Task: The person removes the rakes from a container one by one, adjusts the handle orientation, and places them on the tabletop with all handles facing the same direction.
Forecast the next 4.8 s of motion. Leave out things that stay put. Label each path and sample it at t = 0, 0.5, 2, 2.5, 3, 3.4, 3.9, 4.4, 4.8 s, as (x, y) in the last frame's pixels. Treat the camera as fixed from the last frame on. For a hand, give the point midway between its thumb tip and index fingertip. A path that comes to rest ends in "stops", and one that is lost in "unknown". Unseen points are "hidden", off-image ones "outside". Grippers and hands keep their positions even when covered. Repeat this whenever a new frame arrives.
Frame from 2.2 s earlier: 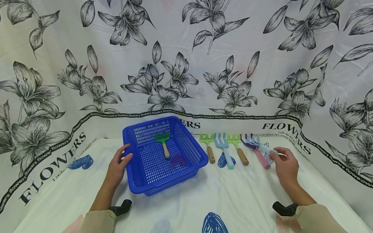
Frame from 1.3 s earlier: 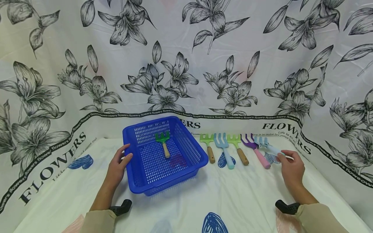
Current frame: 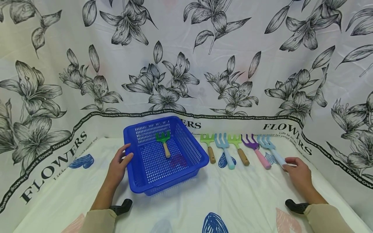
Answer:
right hand: (283, 163) (284, 163) (269, 144) (247, 128) (227, 119) (211, 118) (195, 120) (182, 126) (173, 130)

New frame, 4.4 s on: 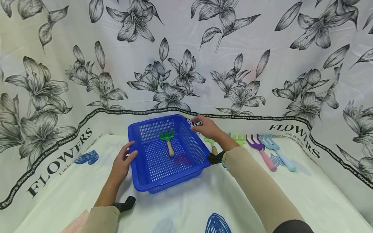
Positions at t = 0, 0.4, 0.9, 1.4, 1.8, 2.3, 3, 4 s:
right hand: (187, 125) (177, 129) (170, 131) (166, 138) (162, 147) (159, 153) (159, 155) (163, 160)

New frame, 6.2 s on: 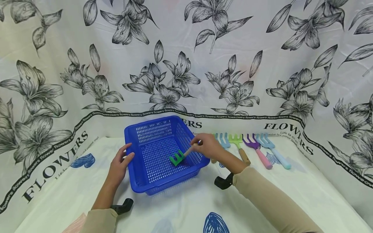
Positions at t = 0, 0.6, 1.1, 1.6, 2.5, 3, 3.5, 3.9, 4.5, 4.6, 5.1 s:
dark green rake with wooden handle: (184, 155) (192, 153) (199, 143) (214, 138) (248, 147) (261, 148) (272, 148) (280, 148) (289, 149) (289, 150) (291, 153)
right hand: (188, 147) (201, 144) (213, 138) (228, 137) (260, 146) (273, 148) (284, 150) (293, 151) (300, 153) (301, 153) (304, 157)

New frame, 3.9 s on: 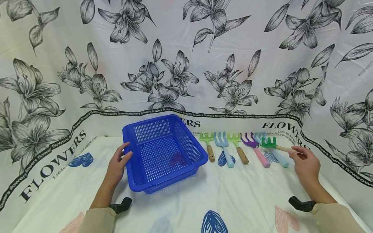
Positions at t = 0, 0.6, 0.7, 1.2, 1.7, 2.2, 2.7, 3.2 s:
dark green rake with wooden handle: (277, 147) (287, 148) (287, 149) (289, 152) (288, 154) stops
right hand: (291, 149) (298, 152) (298, 152) (301, 156) (301, 163) (299, 168) (300, 170) (302, 171)

